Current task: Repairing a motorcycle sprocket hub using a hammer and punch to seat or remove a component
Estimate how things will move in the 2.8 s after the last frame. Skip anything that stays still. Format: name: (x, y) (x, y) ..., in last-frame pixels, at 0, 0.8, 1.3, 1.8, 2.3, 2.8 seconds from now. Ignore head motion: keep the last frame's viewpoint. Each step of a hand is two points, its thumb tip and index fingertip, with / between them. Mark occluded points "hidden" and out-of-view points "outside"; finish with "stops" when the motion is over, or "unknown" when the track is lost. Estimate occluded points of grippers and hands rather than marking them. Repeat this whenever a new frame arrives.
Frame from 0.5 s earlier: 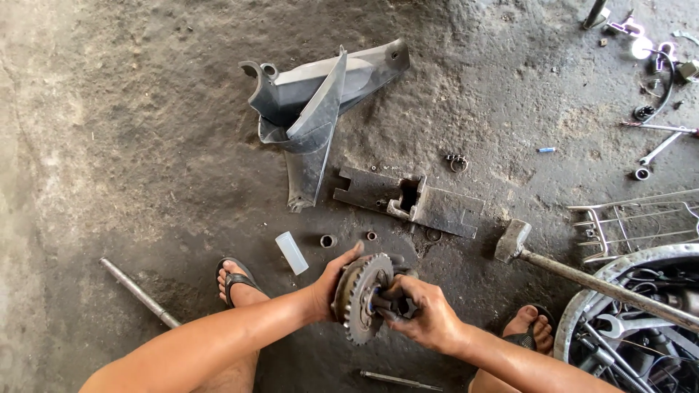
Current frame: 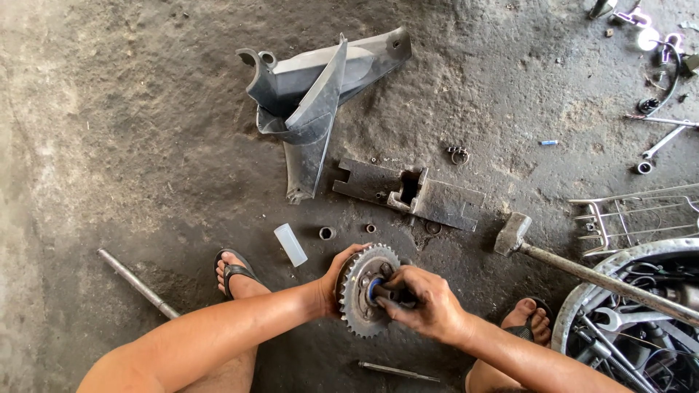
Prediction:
toothed sprocket hub: (367, 290) (433, 288) (447, 281) (408, 330) (395, 312) (397, 308)
short dark metal punch: (398, 295) (371, 304) (350, 273) (350, 273) (334, 266) (368, 284)
left hand: (365, 242)/(396, 270) (391, 257)/(381, 260) (375, 235)/(375, 240) (336, 285)/(365, 282) (337, 270)/(340, 261) (372, 296)/(375, 278)
right hand: (384, 302)/(393, 290) (479, 312)/(470, 294) (509, 328)/(498, 309) (418, 328)/(411, 320) (403, 328)/(406, 321) (503, 328)/(498, 316)

